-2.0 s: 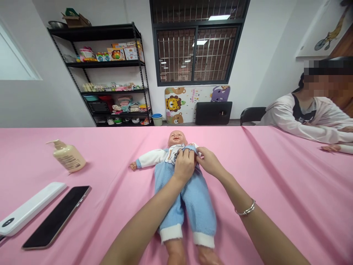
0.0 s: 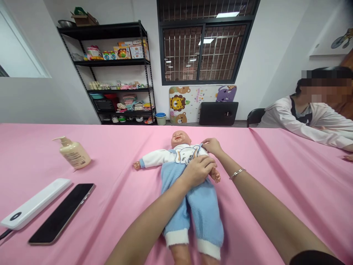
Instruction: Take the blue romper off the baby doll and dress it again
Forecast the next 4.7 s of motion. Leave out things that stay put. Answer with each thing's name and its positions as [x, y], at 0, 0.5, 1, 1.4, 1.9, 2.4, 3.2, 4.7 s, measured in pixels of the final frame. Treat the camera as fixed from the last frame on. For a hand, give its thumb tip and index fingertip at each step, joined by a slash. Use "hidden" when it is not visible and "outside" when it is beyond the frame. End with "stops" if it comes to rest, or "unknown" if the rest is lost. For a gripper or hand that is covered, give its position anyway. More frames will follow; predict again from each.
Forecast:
blue romper with elephant bib: [190, 194] [191, 194] [189, 192] [187, 190] [185, 189] [184, 187] [187, 188] [187, 184]
left hand: [212, 169]/[217, 168] [219, 176]/[220, 174] [204, 161]/[204, 161] [166, 149]/[172, 148] [170, 150]/[172, 152] [170, 147]/[171, 146] [172, 156]/[171, 159] [164, 163]/[166, 159]
right hand: [203, 147]/[201, 145] [191, 147]/[191, 145] [211, 164]/[206, 150] [211, 168]/[205, 159] [212, 169]/[205, 159] [211, 168]/[205, 159] [208, 165]/[205, 169] [166, 246]/[173, 241]

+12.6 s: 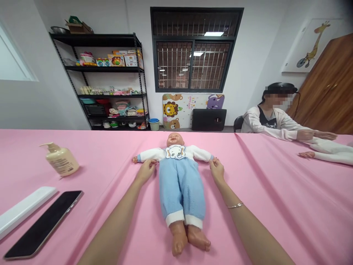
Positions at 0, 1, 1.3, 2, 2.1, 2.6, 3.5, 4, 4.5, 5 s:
left hand: [155, 165]/[157, 163] [157, 162]/[158, 159] [158, 161]/[157, 157] [156, 160]/[156, 160] [158, 160]/[159, 161] [161, 162]/[161, 164] stops

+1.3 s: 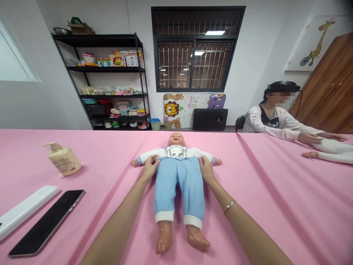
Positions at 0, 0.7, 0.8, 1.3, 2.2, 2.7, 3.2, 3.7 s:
left hand: [159, 160]/[158, 157] [157, 159]/[157, 159] [159, 159]/[160, 161] [162, 161]/[162, 163] stops
right hand: [200, 159]/[198, 163] [198, 220]/[196, 217] [204, 218]/[200, 223] [210, 224]/[211, 233] [225, 228]/[224, 231] [179, 226]/[175, 226] unknown

